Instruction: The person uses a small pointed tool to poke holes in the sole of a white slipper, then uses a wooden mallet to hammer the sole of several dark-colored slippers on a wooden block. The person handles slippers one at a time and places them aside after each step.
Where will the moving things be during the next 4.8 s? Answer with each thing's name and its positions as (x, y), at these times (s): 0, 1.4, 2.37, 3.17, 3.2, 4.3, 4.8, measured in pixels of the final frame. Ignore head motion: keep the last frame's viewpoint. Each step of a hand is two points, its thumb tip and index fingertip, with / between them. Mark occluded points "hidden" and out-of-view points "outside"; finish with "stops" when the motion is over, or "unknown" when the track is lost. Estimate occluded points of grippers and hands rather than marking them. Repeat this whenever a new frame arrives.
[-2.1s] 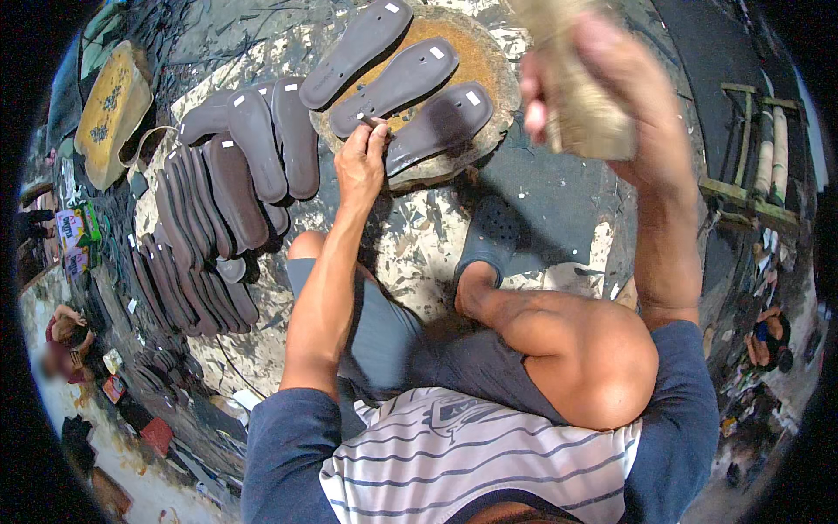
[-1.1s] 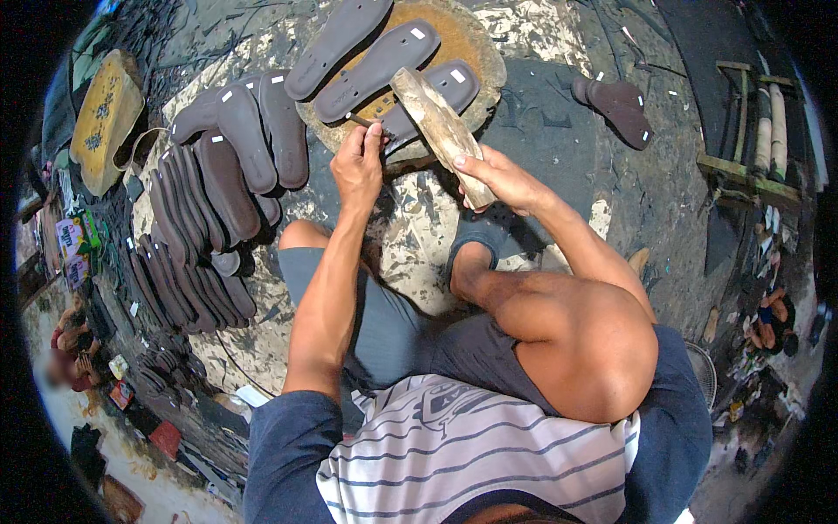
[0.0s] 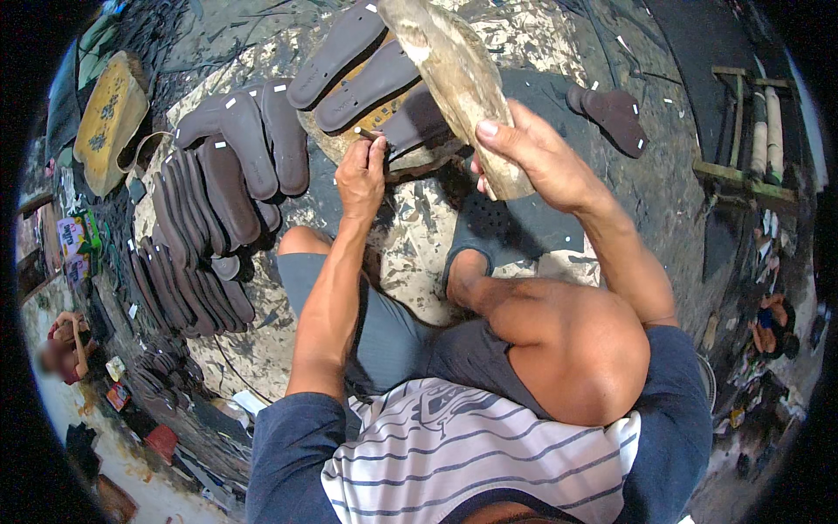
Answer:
wooden mallet: (456, 89) (501, 92) (457, 83) (458, 88) (458, 88) (454, 74) (481, 112)
small metal hole punch: (369, 136) (470, 161) (437, 153) (441, 157) (441, 157) (450, 152) (378, 109)
dark slipper sole: (415, 122) (420, 105) (617, 148) stops
dark slipper sole: (247, 143) (247, 143) (239, 139) (246, 127) (244, 123) (432, 118) (432, 118)
left hand: (381, 141)/(376, 144) (392, 152)/(387, 107) (268, 154)/(235, 139) (275, 157)/(237, 134) (278, 150)/(240, 125) (462, 159)/(454, 144) (389, 105)/(390, 109)
right hand: (482, 121)/(464, 118) (485, 136)/(493, 119) (449, 119)/(454, 105) (453, 127)/(458, 112) (453, 127)/(458, 112) (464, 132)/(486, 108) (481, 142)/(485, 135)

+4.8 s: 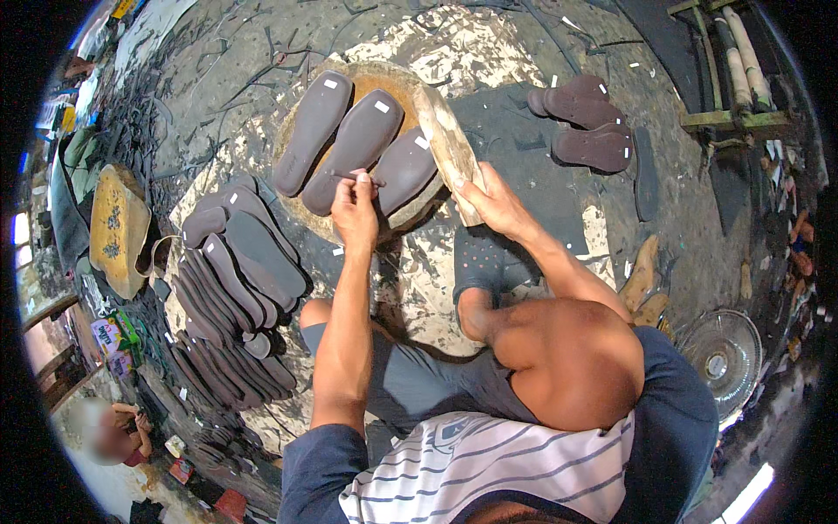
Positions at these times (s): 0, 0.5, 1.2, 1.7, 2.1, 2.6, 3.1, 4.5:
wooden mallet: (450, 149) (457, 148) (431, 132) (468, 138) (467, 146) (434, 161) (452, 168) (409, 115)
small metal hole punch: (354, 177) (383, 140) (405, 146) (377, 143) (387, 140) (401, 163) (351, 123) (374, 117)
left hand: (361, 171)/(364, 172) (394, 142)/(394, 143) (406, 164)/(403, 154) (377, 139)/(378, 138) (399, 142)/(396, 143) (411, 161)/(408, 151) (371, 112)/(371, 110) (378, 123)/(371, 116)
right hand: (457, 181)/(462, 169) (462, 170)/(461, 172) (456, 189)/(451, 175) (480, 158)/(474, 163) (480, 165)/(472, 166) (463, 192)/(463, 171) (468, 195)/(473, 195) (423, 141)/(426, 148)

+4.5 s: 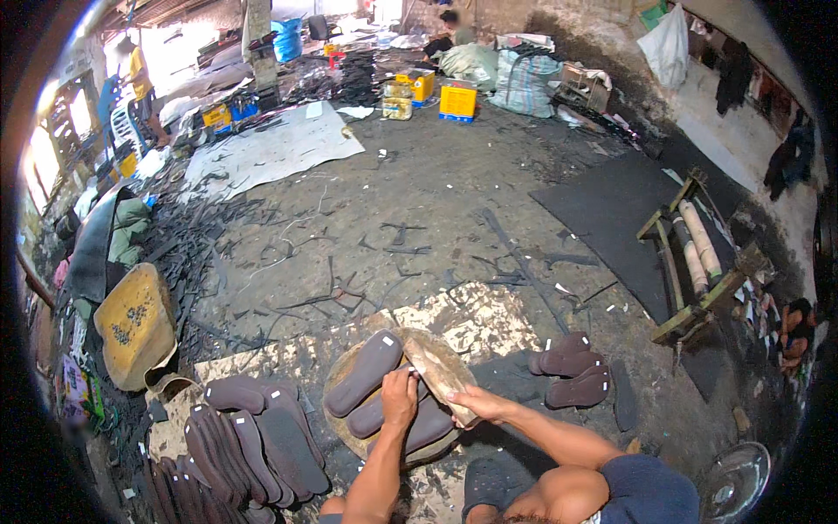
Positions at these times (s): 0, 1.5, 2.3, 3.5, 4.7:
wooden mallet: (439, 375) (446, 373) (409, 356) (390, 372) (404, 391)
small metal hole punch: (412, 372) (359, 338) (383, 348) (347, 376) (324, 389)
left hand: (415, 377)/(411, 371) (368, 338)/(367, 339) (381, 349)/(376, 342) (346, 384)/(341, 378) (336, 386)/(337, 383)
right hand: (449, 396)/(448, 401) (457, 386)/(453, 387) (421, 367)/(422, 375) (403, 392)/(406, 397) (416, 402)/(414, 405)

